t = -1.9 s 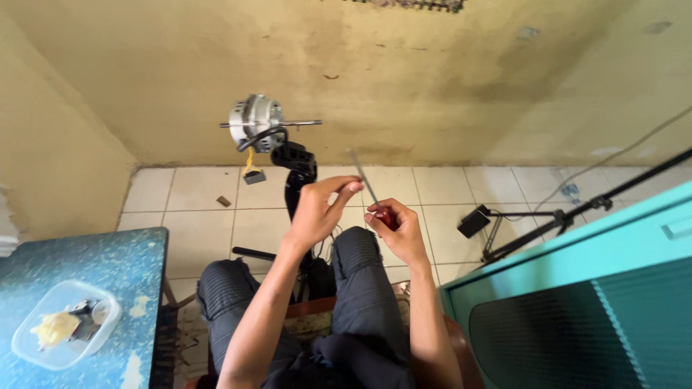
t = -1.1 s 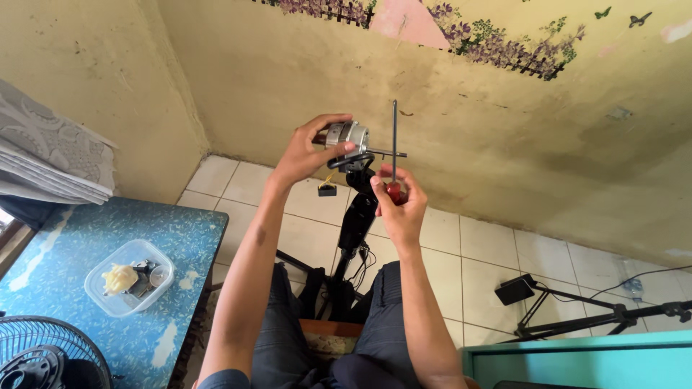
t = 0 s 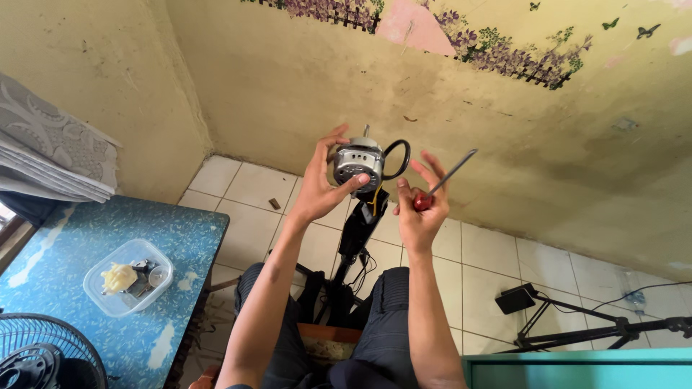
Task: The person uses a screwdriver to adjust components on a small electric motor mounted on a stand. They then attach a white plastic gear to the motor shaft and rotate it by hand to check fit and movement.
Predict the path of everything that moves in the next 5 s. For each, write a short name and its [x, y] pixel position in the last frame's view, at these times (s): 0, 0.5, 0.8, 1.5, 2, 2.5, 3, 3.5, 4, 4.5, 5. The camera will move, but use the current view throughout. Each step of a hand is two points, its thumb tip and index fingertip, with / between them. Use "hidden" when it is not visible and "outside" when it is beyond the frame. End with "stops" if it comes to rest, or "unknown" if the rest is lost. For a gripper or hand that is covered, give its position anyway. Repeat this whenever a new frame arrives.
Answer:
red-handled screwdriver: [436, 188] [421, 169] [432, 185] [457, 175] [407, 172] [409, 172] [408, 171] [406, 174] [407, 173] [413, 173] [408, 171]
left hand: [367, 177]/[345, 140] [365, 174]/[353, 135] [363, 172]/[352, 134] [372, 169]/[352, 133] [370, 170]/[351, 133] [371, 171]/[352, 134] [369, 171]/[350, 134] [368, 172]/[351, 134] [365, 171]/[350, 133] [371, 201]/[345, 140] [365, 198]/[342, 139]
right hand: [401, 183]/[413, 165] [406, 178]/[413, 172] [403, 197]/[414, 203] [425, 185]/[436, 178] [382, 184]/[384, 172] [388, 179]/[387, 175] [386, 182]/[385, 176] [385, 181]/[385, 177] [385, 180]/[385, 176] [388, 178]/[386, 177] [378, 184]/[386, 172]

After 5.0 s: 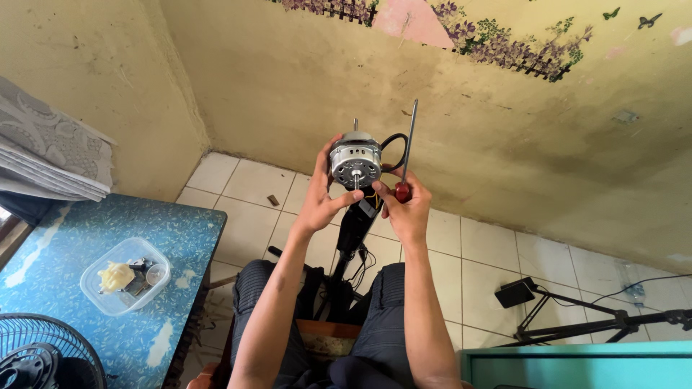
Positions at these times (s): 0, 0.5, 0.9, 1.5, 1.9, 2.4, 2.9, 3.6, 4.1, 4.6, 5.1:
red-handled screwdriver: [405, 169] [405, 170] [415, 168] [431, 171] [405, 167] [413, 184] [435, 177] [446, 181] [387, 183] [403, 190] [387, 190]
left hand: [362, 196]/[339, 136] [357, 196]/[337, 137] [356, 197]/[339, 137] [354, 197]/[338, 138] [352, 197]/[337, 138] [356, 198]/[338, 138] [357, 197]/[338, 139] [354, 195]/[333, 139] [341, 196]/[319, 154] [326, 182]/[328, 167] [320, 169]/[322, 160]
right hand: [375, 182]/[384, 170] [382, 181]/[381, 173] [400, 178]/[402, 173] [405, 179]/[409, 172] [390, 179]/[395, 149] [393, 194]/[396, 194] [412, 185]/[407, 180] [415, 188]/[423, 185] [366, 196]/[371, 195] [376, 182]/[377, 177] [367, 188]/[375, 186]

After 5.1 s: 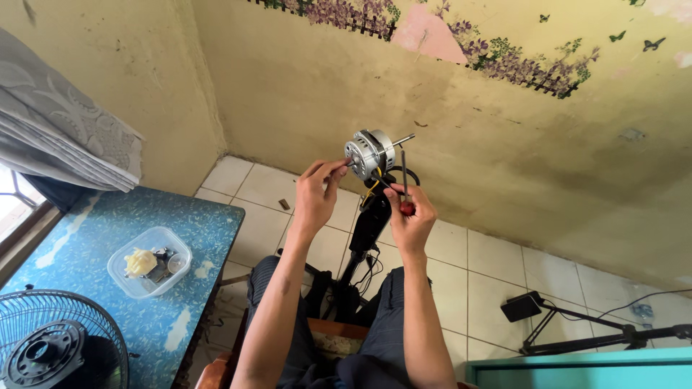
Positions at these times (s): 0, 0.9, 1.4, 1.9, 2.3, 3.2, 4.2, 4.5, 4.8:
red-handled screwdriver: [405, 191] [402, 210] [420, 208] [430, 204] [403, 204] [450, 205] [445, 196] [400, 200] [332, 198]
left hand: [344, 169]/[347, 160] [364, 196]/[371, 191] [377, 203]/[379, 196] [377, 201]/[387, 190] [362, 197]/[365, 184] [389, 201]/[348, 155] [371, 188]/[374, 175] [348, 187]/[353, 173] [312, 190]/[315, 172]
right hand: [387, 188]/[394, 188] [381, 216]/[380, 205] [391, 212]/[395, 199] [395, 210]/[398, 190] [377, 215]/[388, 194] [416, 199]/[420, 191] [414, 202]/[434, 190] [379, 208]/[377, 205] [316, 217]/[317, 213]

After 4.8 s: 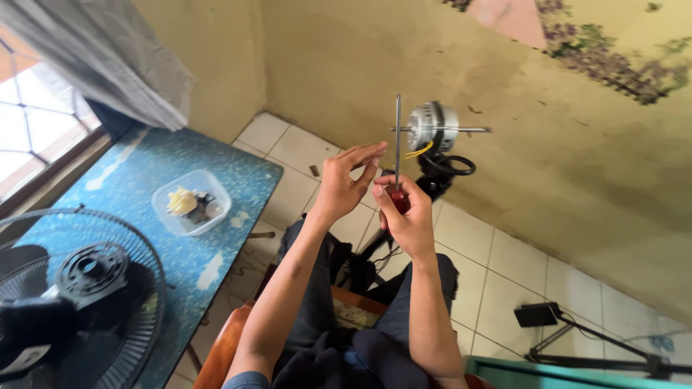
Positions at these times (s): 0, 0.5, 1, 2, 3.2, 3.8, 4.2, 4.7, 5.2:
red-handled screwdriver: [397, 173] [258, 173] [222, 188] stops
silver electric fan motor: [432, 128] [432, 128] [432, 128] [432, 128] [432, 128] [434, 129] [432, 131] [451, 133] [451, 132]
white plastic gear housing: [182, 201] [182, 201] [186, 210] [193, 212] [346, 152] [386, 122] [387, 142] [428, 171] [426, 166]
left hand: [376, 161]/[384, 144] [246, 184]/[246, 167] [170, 224]/[160, 203] [175, 223]/[166, 203] [358, 163]/[347, 135] [399, 127]/[389, 107] [401, 150]/[391, 125] [446, 185]/[435, 152] [436, 176]/[428, 148]
right hand: [376, 190]/[376, 186] [258, 186]/[254, 185] [223, 196]/[226, 194] [224, 194]/[230, 184] [429, 167]/[435, 156] [407, 145]/[430, 124] [444, 153]/[457, 132] [481, 155]/[484, 129] [436, 187]/[466, 159]

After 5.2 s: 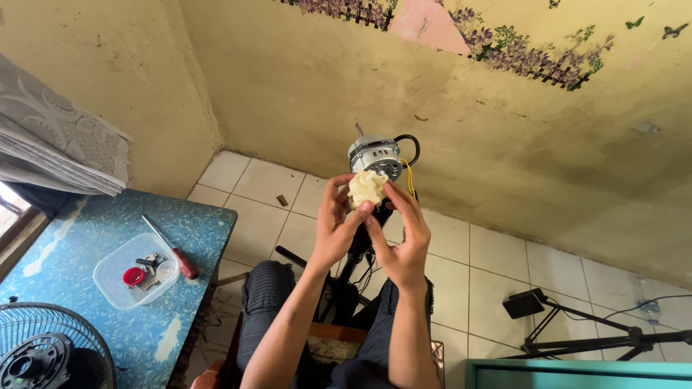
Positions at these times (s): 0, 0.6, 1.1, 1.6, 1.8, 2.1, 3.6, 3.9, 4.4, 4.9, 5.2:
white plastic gear housing: [368, 189] [395, 187] [412, 188] [416, 202] [417, 201] [412, 201] [435, 205] [438, 209] [439, 209] [444, 197] [445, 194]
left hand: [370, 203]/[358, 176] [371, 199]/[372, 178] [372, 178]/[368, 147] [378, 182]/[371, 151] [380, 183]/[372, 151] [367, 180]/[370, 152] [384, 194]/[379, 159] [384, 191]/[385, 161] [389, 190]/[385, 158] [409, 186]/[384, 135] [405, 184]/[387, 138]
right hand: [368, 216]/[389, 185] [390, 209]/[413, 177] [438, 205]/[413, 182] [441, 208]/[414, 182] [440, 211]/[420, 183] [428, 210]/[423, 185] [428, 221]/[443, 186] [430, 221]/[443, 183] [430, 222]/[445, 184] [435, 210]/[452, 176] [436, 209]/[456, 174]

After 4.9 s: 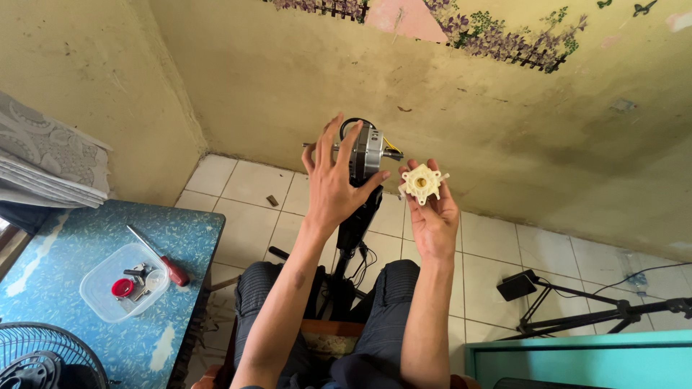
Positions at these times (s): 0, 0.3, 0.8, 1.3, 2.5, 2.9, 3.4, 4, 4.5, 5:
white plastic gear housing: [423, 183] [424, 180] [421, 182] [423, 177] [400, 166] [392, 164] [387, 167] [376, 172] [372, 175] [367, 176]
left hand: [387, 175]/[357, 125] [383, 173]/[361, 128] [378, 177]/[365, 132] [377, 177]/[363, 131] [380, 181]/[344, 127] [372, 185]/[347, 127] [364, 172]/[347, 126] [350, 154]/[347, 126] [345, 153]/[346, 126] [342, 153]/[346, 126]
right hand: [415, 197]/[430, 162] [417, 195]/[433, 159] [416, 195]/[432, 160] [420, 189]/[436, 160] [399, 182]/[417, 154] [391, 181]/[411, 154] [382, 186]/[404, 160] [370, 191]/[394, 167] [367, 192]/[388, 165] [365, 193]/[382, 166]

